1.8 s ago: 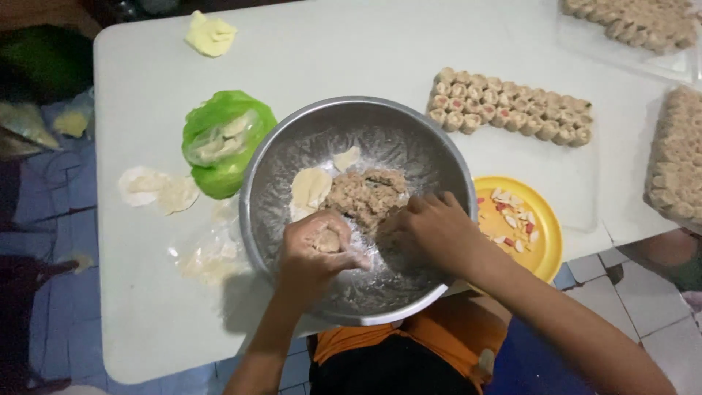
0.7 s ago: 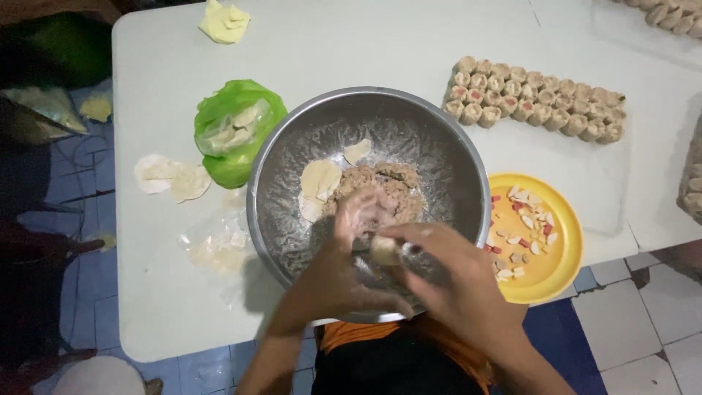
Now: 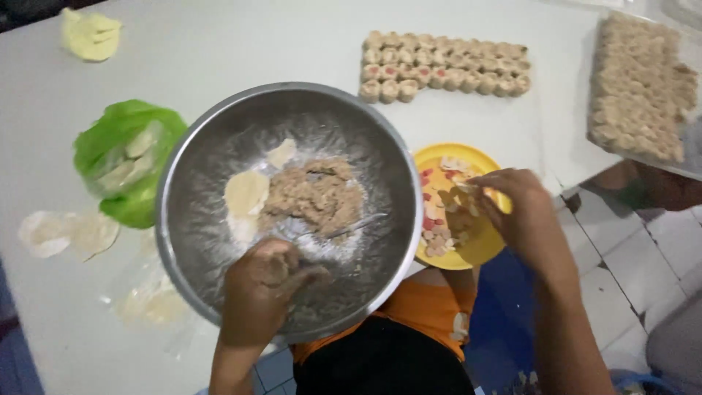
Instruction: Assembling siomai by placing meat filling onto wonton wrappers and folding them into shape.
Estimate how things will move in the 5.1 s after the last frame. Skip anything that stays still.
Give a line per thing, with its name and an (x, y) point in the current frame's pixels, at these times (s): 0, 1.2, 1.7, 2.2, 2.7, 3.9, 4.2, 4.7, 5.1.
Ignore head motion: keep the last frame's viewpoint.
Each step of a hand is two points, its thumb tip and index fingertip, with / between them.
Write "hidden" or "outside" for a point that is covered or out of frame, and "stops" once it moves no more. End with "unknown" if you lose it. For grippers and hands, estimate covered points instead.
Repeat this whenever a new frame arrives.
siomai dumpling with pale topping: (274, 267) (304, 259) (299, 271) (312, 246) (346, 266) (303, 267) (305, 251) (288, 276) (368, 224)
left hand: (320, 272)/(297, 266) (344, 258)/(324, 270) (341, 274)/(322, 267) (353, 260)/(337, 261) (366, 277)/(357, 246) (348, 277)/(329, 277) (273, 325)/(293, 203) (202, 256)/(300, 208) (265, 241)/(298, 212)
right hand: (473, 196)/(470, 183) (443, 198)/(441, 186) (460, 246)/(463, 244) (451, 249)/(448, 232) (338, 289)/(344, 278) (364, 265)/(355, 247) (311, 276)/(307, 228) (300, 299)/(277, 257) (362, 240)/(351, 206)

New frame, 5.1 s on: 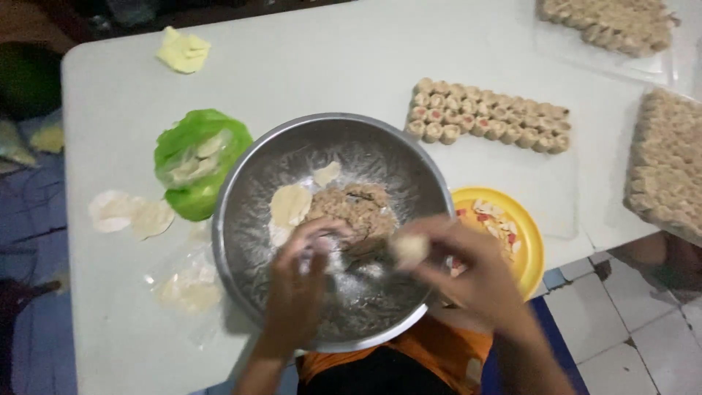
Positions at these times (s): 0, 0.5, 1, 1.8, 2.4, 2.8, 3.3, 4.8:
siomai dumpling with pale topping: (409, 250) (468, 138) stops
wonton wrapper / red-topped siomai: hidden hidden hidden (300, 202) (288, 216) (290, 208) (285, 199) (244, 226)
metal spoon: (372, 258) (372, 258) (372, 258) (372, 258) (337, 272) (304, 277) (315, 276) (309, 285)
left hand: (319, 249)/(343, 229) (314, 267)/(315, 264) (324, 262)/(328, 243) (292, 220)/(294, 199) (290, 240)/(294, 236) (278, 203)/(275, 192) (297, 204)/(288, 193) (233, 243)/(238, 224)
right hand: (403, 264)/(398, 231) (465, 145)/(468, 127) (467, 144)/(465, 127) (430, 210)/(431, 206) (383, 280)/(385, 247) (349, 269)/(346, 267) (350, 277)/(348, 248) (386, 291)/(393, 296)

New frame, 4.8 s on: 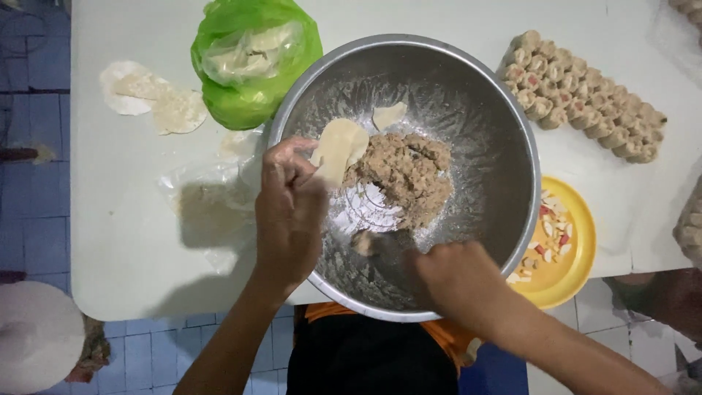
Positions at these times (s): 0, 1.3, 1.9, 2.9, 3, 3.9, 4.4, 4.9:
wonton wrapper / red-topped siomai: (332, 159) (326, 166) (367, 177) (385, 198) (400, 197) (451, 289) (407, 238) (363, 209)
metal spoon: (375, 245) (406, 215) (459, 230) (467, 224) (456, 230) (492, 189) (533, 200) (425, 238)
left hand: (319, 178)/(321, 153) (319, 174)/(316, 156) (358, 184)/(341, 162) (379, 222)/(353, 177) (369, 195)/(372, 183) (497, 319)/(465, 220) (453, 241)/(437, 204) (372, 212)/(390, 194)
right hand: (433, 264)/(439, 271) (439, 251)/(429, 233) (494, 246)/(513, 290) (515, 268)/(529, 288) (503, 272)/(521, 288) (472, 278)/(486, 258) (554, 250)/(523, 290) (483, 291)/(484, 274)

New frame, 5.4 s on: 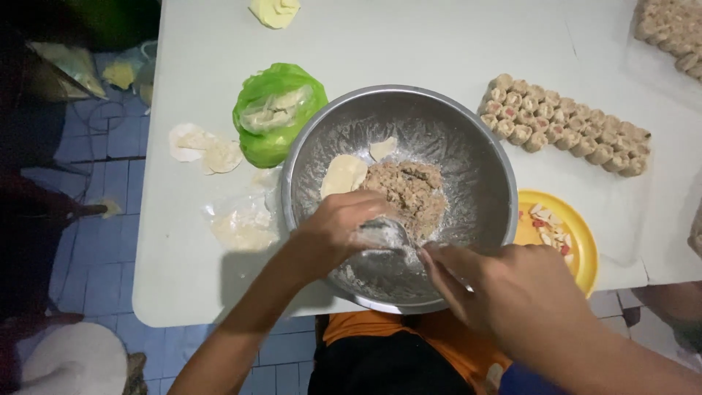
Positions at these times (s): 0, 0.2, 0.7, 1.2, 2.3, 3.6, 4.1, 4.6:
wonton wrapper / red-topped siomai: (367, 220) (372, 223) hidden hidden hidden (363, 195) (370, 211) (418, 227)
metal spoon: (392, 235) (413, 225) (406, 233) (403, 224) (402, 229) (435, 206) hidden hidden
left hand: (389, 231)/(387, 219) (391, 245)/(385, 199) (382, 235)/(397, 210) (398, 240)/(397, 201) (372, 228)/(399, 201) (394, 221)/(384, 193) (418, 231)/(397, 223) (403, 202)/(401, 163)
right hand: (433, 268)/(444, 272) (453, 262)/(465, 258) (452, 264)/(458, 267) (444, 261)/(455, 254) (441, 251)/(463, 277) (470, 236)/(489, 252) (448, 235)/(442, 220) (416, 253)/(414, 214)

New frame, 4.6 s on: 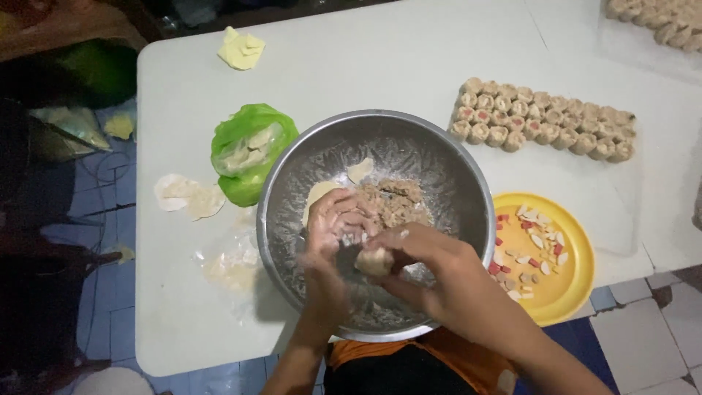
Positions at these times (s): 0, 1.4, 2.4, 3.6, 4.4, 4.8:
wonton wrapper / red-topped siomai: (374, 261) (363, 283) (362, 271) (361, 278) (389, 284) (407, 288)
small red topping piece: hidden hidden hidden hidden (453, 280) (420, 283)
left hand: (354, 240)/(354, 197) (387, 299)/(365, 286) (373, 284)/(359, 282) (363, 283)/(364, 281) (450, 297)/(421, 286) (435, 289)/(420, 299)
right hand: (376, 287)/(368, 249) (562, 240)/(556, 221) (534, 224)/(531, 215) (501, 232)/(498, 229) (457, 293)/(461, 275) (418, 311)/(426, 294)

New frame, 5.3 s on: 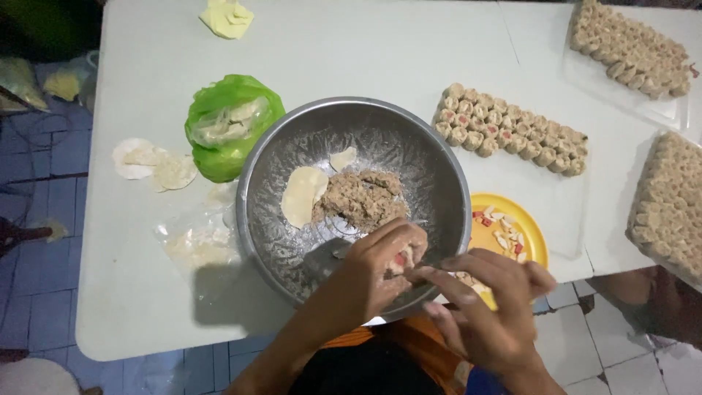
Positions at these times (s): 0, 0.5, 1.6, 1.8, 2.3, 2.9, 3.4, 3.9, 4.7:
siomai dumpling with pale topping: (488, 147) (488, 147) (488, 147) (488, 147) (488, 147) (486, 154) (417, 238) (383, 265) (394, 277)
wonton wrapper / red-topped siomai: (399, 261) (382, 246) (514, 202) (523, 161) (507, 151) stops
small red topping piece: (399, 260) (383, 245) hidden hidden hidden hidden (506, 148) stops
left hand: (427, 289)/(429, 251) (419, 270)/(412, 250) (345, 237)/(350, 224) (332, 234)/(336, 233) (329, 241)/(338, 239) (334, 247)/(337, 238) (421, 265)/(416, 216) (401, 282)/(406, 239) (401, 285)/(405, 214)
right hand: (421, 293)/(421, 270) (455, 263)/(457, 261) (507, 213)/(508, 186) (515, 163)/(526, 151) (503, 157)/(506, 140) (480, 160)/(487, 142) (420, 257)/(436, 235) (393, 290)/(399, 270) (388, 304)/(400, 277)

